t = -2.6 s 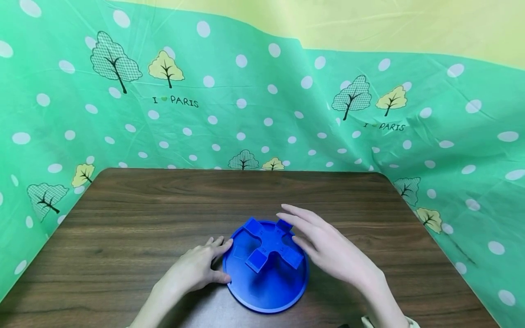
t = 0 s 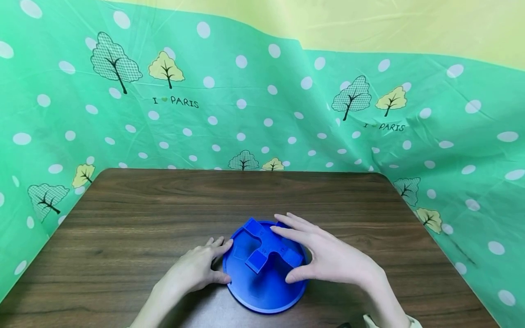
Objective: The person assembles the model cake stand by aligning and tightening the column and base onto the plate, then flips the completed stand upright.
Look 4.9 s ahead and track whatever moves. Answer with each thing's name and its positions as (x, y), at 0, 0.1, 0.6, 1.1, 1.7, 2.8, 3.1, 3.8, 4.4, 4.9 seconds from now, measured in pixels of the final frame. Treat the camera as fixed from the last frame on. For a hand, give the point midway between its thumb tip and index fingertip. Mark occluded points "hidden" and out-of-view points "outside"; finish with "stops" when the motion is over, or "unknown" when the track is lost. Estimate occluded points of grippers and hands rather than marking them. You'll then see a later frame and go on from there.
blue cross-shaped base with column: (271, 241) (271, 242) (271, 242) (271, 241) (271, 241) (271, 240) (274, 240) (277, 225) (273, 225) (271, 229)
round blue cake stand plate: (265, 268) (265, 268) (265, 268) (265, 268) (265, 268) (266, 268) (268, 266) (267, 225) (270, 185) (269, 178)
right hand: (284, 252) (285, 254) (286, 255) (302, 243) (313, 232) (305, 245) (307, 243) (313, 206) (319, 180) (319, 181)

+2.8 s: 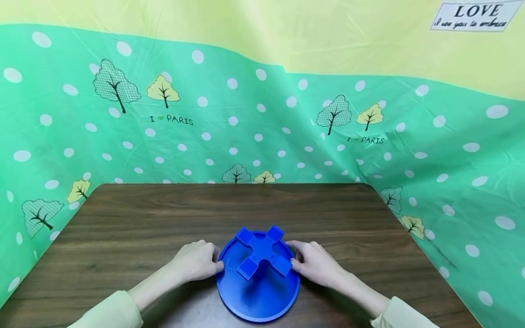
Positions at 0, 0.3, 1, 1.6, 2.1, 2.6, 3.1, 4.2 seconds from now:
blue cross-shaped base with column: (262, 249) (265, 249) (267, 233) (262, 232) (260, 236) (258, 237) (255, 237) (253, 244)
round blue cake stand plate: (258, 276) (259, 274) (258, 233) (258, 194) (258, 187) (258, 191) (255, 201) (254, 210)
left hand: (222, 267) (223, 264) (221, 227) (219, 198) (223, 191) (222, 195) (223, 204) (224, 214)
right hand: (295, 254) (297, 252) (301, 215) (305, 189) (306, 190) (306, 195) (300, 206) (297, 217)

